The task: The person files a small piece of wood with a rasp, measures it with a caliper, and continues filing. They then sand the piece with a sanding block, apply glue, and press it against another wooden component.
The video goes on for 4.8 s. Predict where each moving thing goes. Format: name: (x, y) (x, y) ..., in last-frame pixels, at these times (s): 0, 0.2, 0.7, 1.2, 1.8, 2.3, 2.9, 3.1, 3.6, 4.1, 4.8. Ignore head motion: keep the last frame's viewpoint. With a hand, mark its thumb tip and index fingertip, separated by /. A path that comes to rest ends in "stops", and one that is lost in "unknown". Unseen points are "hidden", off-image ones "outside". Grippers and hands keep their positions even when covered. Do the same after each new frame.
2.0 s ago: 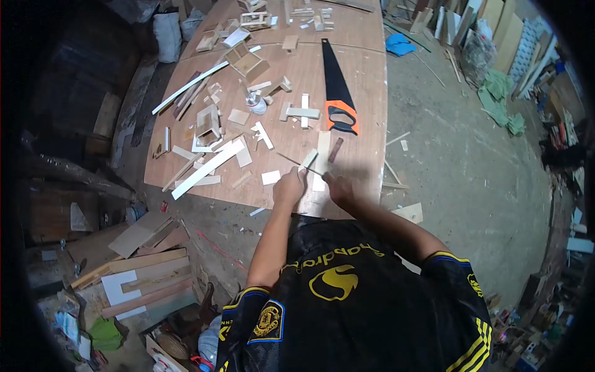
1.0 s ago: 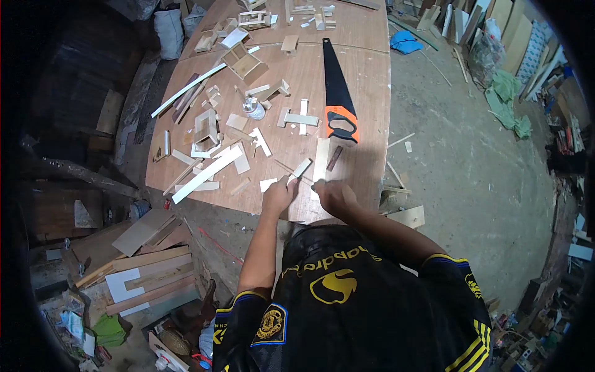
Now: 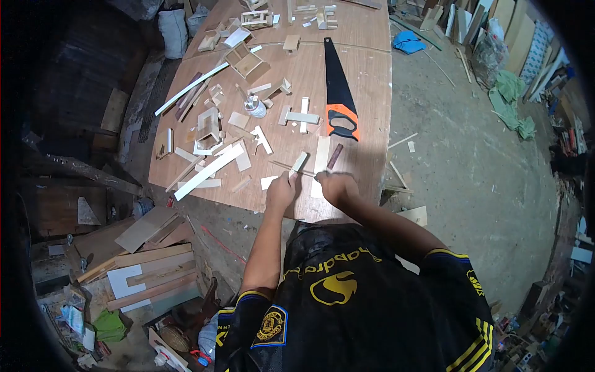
small pale wooden strip: (297, 166) (303, 170) (291, 166) (292, 166) (289, 166) (308, 162) (298, 163) (302, 162) (298, 162) (291, 167) (285, 171)
left hand: (296, 177)/(289, 180) (298, 179)/(290, 184) (291, 173)/(286, 180) (291, 173)/(285, 180) (289, 174)/(283, 180) (306, 172)/(299, 178) (297, 171)/(290, 177) (299, 169)/(293, 176) (296, 172)/(290, 176) (291, 173)/(286, 178) (283, 177)/(278, 182)
right hand: (326, 182)/(326, 181) (319, 187)/(318, 185) (323, 182)/(322, 179) (320, 181)/(321, 179) (322, 182)/(321, 181) (325, 179)/(325, 179) (326, 182)/(326, 182) (321, 179)/(324, 179) (310, 175)/(313, 177) (317, 184)/(319, 185) (322, 190)/(319, 190)

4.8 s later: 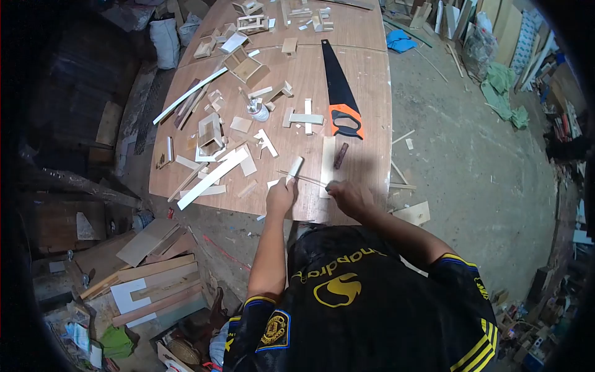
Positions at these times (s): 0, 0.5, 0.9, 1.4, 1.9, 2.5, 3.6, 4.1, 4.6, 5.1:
thin file-like saw with black handle: (311, 180) (315, 194) (291, 190) (280, 183) (283, 194) (282, 186) (281, 168) (280, 174) (287, 171) (307, 174)
small pale wooden strip: (293, 172) (272, 191) (265, 184) (265, 167) (271, 167) (286, 179) (291, 171) (287, 174) (290, 172) (273, 165)
left hand: (292, 179)/(286, 184) (274, 179)/(280, 187) (264, 180)/(267, 189) (260, 174)/(259, 182) (266, 176)/(264, 178) (281, 185)/(276, 184) (287, 182)/(282, 184) (285, 181)/(279, 182) (289, 183)/(284, 184) (277, 165)/(275, 165)
right hand: (332, 189)/(329, 189) (323, 199)/(323, 195) (318, 217)/(318, 211) (303, 217)/(305, 208) (295, 212)/(300, 204) (291, 208)/(295, 203) (294, 189)/(300, 189) (287, 188)/(297, 196) (296, 194)/(300, 194) (314, 199)/(321, 196)

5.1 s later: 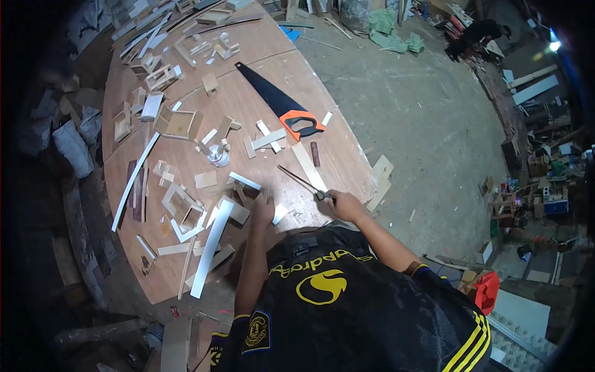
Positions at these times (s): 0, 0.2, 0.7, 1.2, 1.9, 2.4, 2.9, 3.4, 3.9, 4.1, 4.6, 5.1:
thin file-like saw with black handle: (306, 183) (311, 188) (325, 183) (359, 158) (339, 160) stops
small pale wooden strip: (266, 196) (263, 198) (288, 197) (303, 189) stops
left hand: (271, 194)/(266, 196) (269, 197)/(265, 199) (283, 190)/(283, 190) (292, 188)/(292, 185) (290, 281)/(287, 275) (305, 317)/(304, 312) (320, 322)/(323, 321) (398, 217)/(396, 219) (443, 214)/(441, 211) (448, 207)/(450, 206) (389, 185)/(392, 204) (272, 221)/(266, 220)
right hand: (326, 200)/(327, 195) (331, 209)/(331, 202) (344, 203)/(341, 195) (373, 179)/(370, 166) (355, 179)/(351, 166) (387, 212)/(381, 203) (414, 247)/(413, 243) (436, 228)/(430, 223) (451, 211)/(445, 211) (463, 217)/(449, 203) (407, 246)/(391, 232) (354, 160)/(358, 147)

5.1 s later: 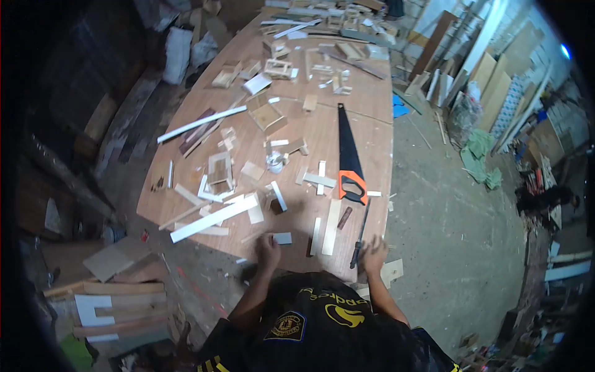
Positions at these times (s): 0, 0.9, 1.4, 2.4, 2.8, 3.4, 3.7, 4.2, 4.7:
left hand: (275, 239)/(271, 235) (233, 247)/(226, 249) stops
right hand: (369, 243)/(381, 236) (378, 243)/(379, 249) (377, 244)/(378, 251) (378, 244)/(380, 250) (378, 245)/(379, 251) (380, 246)/(381, 250) (378, 244)/(380, 248) (378, 245)/(379, 251) (378, 246)/(378, 253)

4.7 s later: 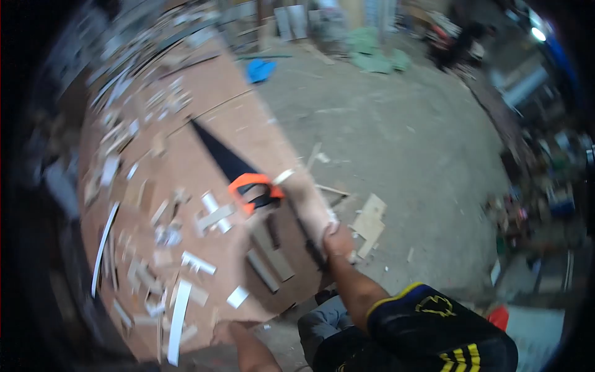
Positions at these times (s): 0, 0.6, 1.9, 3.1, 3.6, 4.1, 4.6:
left hand: (219, 321)/(216, 326) (231, 309)/(224, 314) (213, 335)/(209, 342) (187, 277)/(191, 281) (248, 294)/(250, 295) (359, 322)/(357, 309) (384, 353)/(378, 338)
right hand: (333, 225)/(339, 230) (328, 224)/(335, 226) (327, 226)/(337, 225) (248, 285)/(251, 284) (290, 284)/(288, 277) (370, 326)/(364, 319) (396, 357)/(389, 353)

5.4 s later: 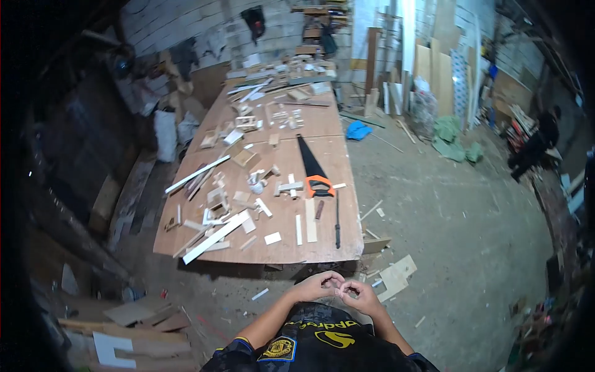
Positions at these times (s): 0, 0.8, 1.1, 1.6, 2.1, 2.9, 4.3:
left hand: (339, 293)/(342, 282) (316, 286)/(317, 288) (310, 284)/(309, 285) (254, 254)/(274, 257) (213, 235)/(209, 259) (246, 232)/(262, 252) (365, 309)/(378, 278)
right hand: (342, 297)/(341, 293) (335, 297)/(335, 296) (349, 289)/(349, 289) (262, 267)/(253, 255) (207, 281)/(218, 274) (244, 259)/(248, 251) (395, 259)/(371, 241)

